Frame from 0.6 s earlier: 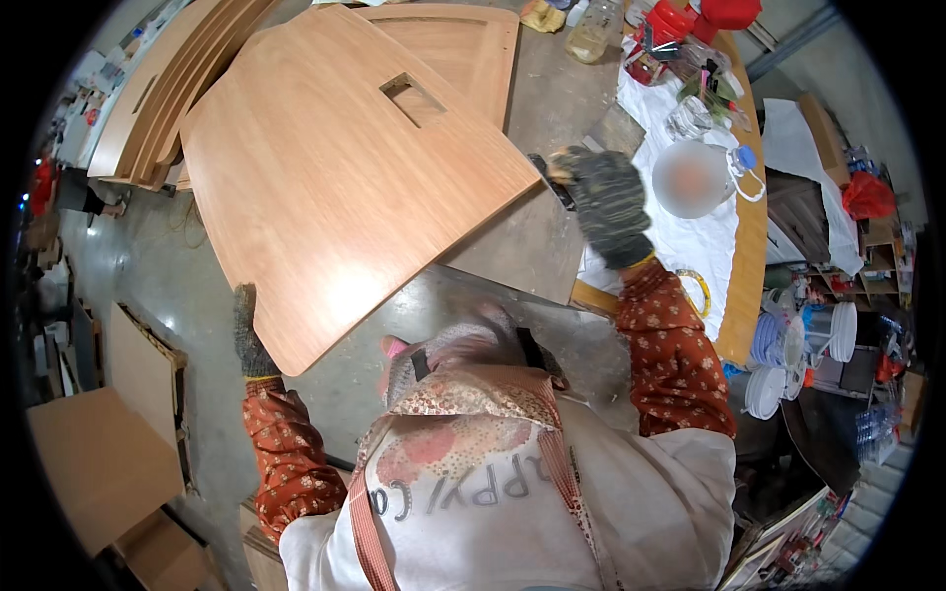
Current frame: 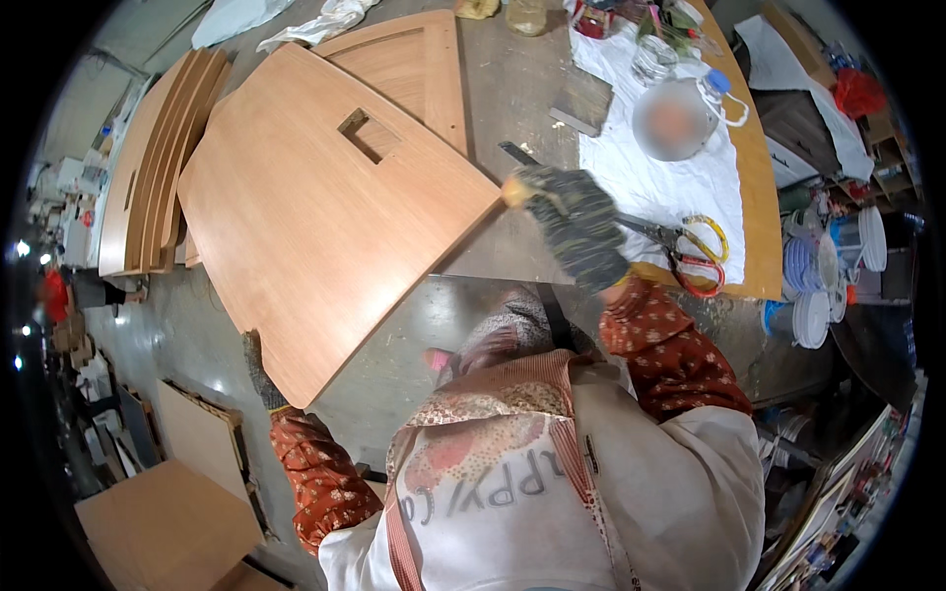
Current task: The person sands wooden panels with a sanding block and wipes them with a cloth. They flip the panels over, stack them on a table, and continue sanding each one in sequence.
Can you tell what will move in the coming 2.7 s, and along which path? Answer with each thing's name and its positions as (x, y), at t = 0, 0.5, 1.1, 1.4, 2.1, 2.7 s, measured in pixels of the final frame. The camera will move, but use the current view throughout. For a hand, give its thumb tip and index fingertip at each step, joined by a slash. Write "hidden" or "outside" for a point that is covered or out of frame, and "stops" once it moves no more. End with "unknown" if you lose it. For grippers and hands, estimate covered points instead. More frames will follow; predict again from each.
wooden panel with rectangular cutout: (325, 207) (329, 198) (318, 202) (301, 243) (277, 237) (285, 215)
yellow sanding sponge: (514, 192) (514, 189) (526, 185) (519, 186) (491, 195) (471, 202)
thin dark scraper blade: (525, 160) (530, 159) (516, 155) (515, 156) (496, 159) (493, 157)
left hand: (252, 337)/(268, 316) (360, 340)/(365, 321) (390, 313)/(368, 297) (364, 386)/(341, 376) (246, 379)/(257, 361) (230, 350)/(242, 326)
right hand: (534, 198)/(527, 180) (530, 201)/(523, 175) (539, 195)/(530, 169) (537, 200)/(531, 168) (506, 204)/(496, 175) (489, 210)/(478, 181)

